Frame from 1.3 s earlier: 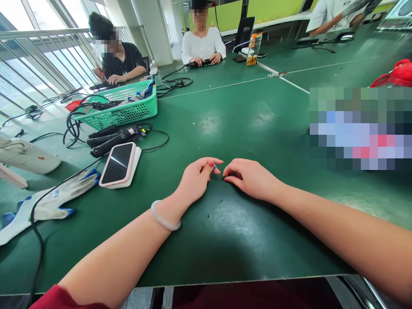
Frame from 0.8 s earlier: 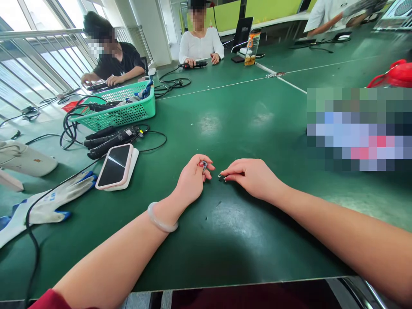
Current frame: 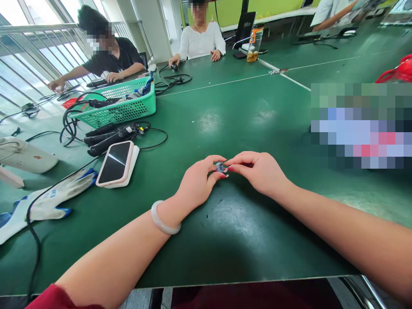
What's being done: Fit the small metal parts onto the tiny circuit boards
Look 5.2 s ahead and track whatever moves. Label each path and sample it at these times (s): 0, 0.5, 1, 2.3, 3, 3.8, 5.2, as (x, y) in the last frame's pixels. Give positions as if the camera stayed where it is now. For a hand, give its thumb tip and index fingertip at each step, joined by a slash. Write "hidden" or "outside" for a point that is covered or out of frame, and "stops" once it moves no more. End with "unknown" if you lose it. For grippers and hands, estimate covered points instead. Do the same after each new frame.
tiny blue circuit board: (221, 167) (222, 170) (223, 172) (220, 173) (210, 165) (214, 165) (213, 167)
left hand: (222, 173)/(225, 163) (224, 175)/(229, 166) (227, 178)/(232, 163) (224, 178)/(233, 161) (214, 168)/(220, 164) (216, 170)/(220, 160) (218, 172)/(211, 165)
right hand: (229, 167)/(224, 167) (227, 169)/(223, 171) (226, 170)/(225, 173) (225, 173)/(228, 177) (227, 177)/(224, 176) (230, 173)/(231, 179) (227, 170)/(225, 172)

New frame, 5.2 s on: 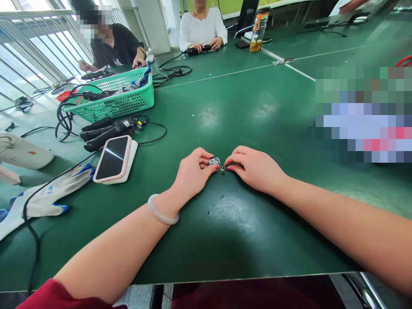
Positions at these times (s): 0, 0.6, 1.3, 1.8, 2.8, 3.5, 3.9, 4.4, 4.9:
tiny blue circuit board: (214, 161) (217, 164) (222, 170) (214, 158) (221, 164) (222, 166) (219, 162) (220, 164) (222, 165)
small metal clip: (223, 168) (223, 168) hidden hidden hidden hidden hidden (228, 170) (229, 161)
left hand: (219, 166)/(212, 160) (220, 170)/(214, 163) (230, 178)/(220, 169) (219, 163)/(211, 157) (230, 169)/(215, 165) (230, 173)/(217, 166) (226, 168)/(215, 162) (227, 170)/(216, 164) (228, 174)/(218, 166)
right hand: (229, 165)/(226, 167) (235, 164)/(235, 170) (230, 168)/(227, 172) (225, 174)/(221, 173) (233, 162)/(228, 167) (234, 163)/(226, 166) (225, 174)/(228, 171) (232, 166)/(233, 172) (235, 159)/(234, 165)

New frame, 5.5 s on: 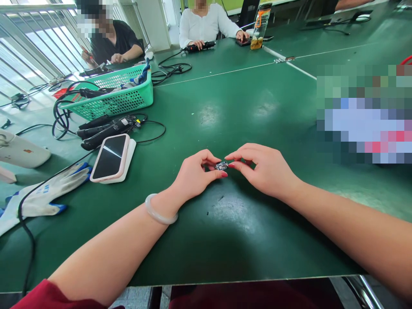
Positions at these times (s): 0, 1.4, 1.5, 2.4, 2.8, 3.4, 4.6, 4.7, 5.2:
tiny blue circuit board: hidden hidden hidden hidden (217, 153) (213, 155) (224, 159) (224, 159) (226, 162)
left hand: (228, 174)/(218, 167) (155, 151)/(158, 150) (154, 151)/(157, 150) (211, 150)/(219, 147) (217, 148)/(222, 146) (213, 154)/(219, 152) (226, 166)/(230, 155) (225, 166)/(229, 155) (230, 168)/(231, 155)
right hand: (232, 163)/(226, 163) (236, 159)/(236, 164) (236, 159)/(235, 165) (224, 172)/(220, 165) (225, 169)/(223, 170) (228, 165)/(225, 170) (229, 159)/(230, 167) (230, 159)/(229, 166) (233, 156)/(231, 165)

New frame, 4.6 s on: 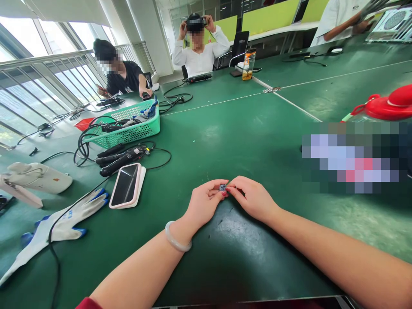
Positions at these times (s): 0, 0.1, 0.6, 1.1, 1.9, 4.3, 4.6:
tiny blue circuit board: (223, 187) (223, 187) (225, 190) (224, 191) (211, 182) stops
left hand: (225, 193)/(228, 183) (224, 193)/(227, 183) (228, 196)/(228, 183) (227, 195)/(227, 184) (216, 183)/(214, 181) (218, 186)/(221, 180) (218, 185)/(217, 179)
right hand: (227, 188)/(228, 194) (228, 188)/(228, 193) (230, 186)/(229, 192) (228, 188)/(229, 194) (224, 196)/(221, 195) unknown

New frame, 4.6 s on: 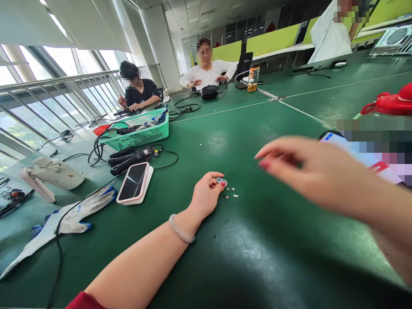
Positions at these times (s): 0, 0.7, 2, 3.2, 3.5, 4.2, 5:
left hand: (225, 183)/(224, 177) (231, 193)/(224, 185) (225, 186)/(220, 181) (224, 181)/(219, 176) (226, 185)/(221, 181) (235, 191)/(224, 186) (226, 182)/(220, 177)
right hand: (261, 168)/(256, 163) (238, 185)/(238, 191) (232, 194)/(234, 199) (232, 193)/(229, 192) (230, 194)/(229, 198) (235, 184)/(235, 187) (232, 192)/(229, 188)

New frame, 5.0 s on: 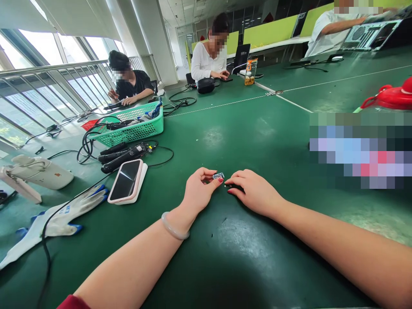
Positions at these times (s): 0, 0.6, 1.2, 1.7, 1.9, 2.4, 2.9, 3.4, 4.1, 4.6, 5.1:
tiny blue circuit board: (218, 176) (219, 178) (220, 181) (220, 181) (220, 180) (221, 181) (222, 182) (226, 189) (224, 184) hidden hidden
left hand: (223, 179)/(216, 174) (223, 181)/(217, 176) (224, 184)/(219, 179) (224, 184)/(219, 179) (224, 184)/(219, 179) (224, 184)/(219, 179) (226, 187)/(221, 181) (234, 195)/(224, 189) (231, 188)/(225, 182) (195, 176)/(201, 171) (165, 174)/(170, 173)
right hand: (229, 189)/(225, 185) (233, 187)/(232, 193) (229, 192)/(231, 195) (228, 197)/(232, 197) (229, 197)/(233, 200) (235, 190)/(230, 196) (238, 188)/(237, 194) (233, 185)/(231, 191) (230, 187)/(229, 186) (231, 184)/(232, 182) (235, 180)/(233, 181)

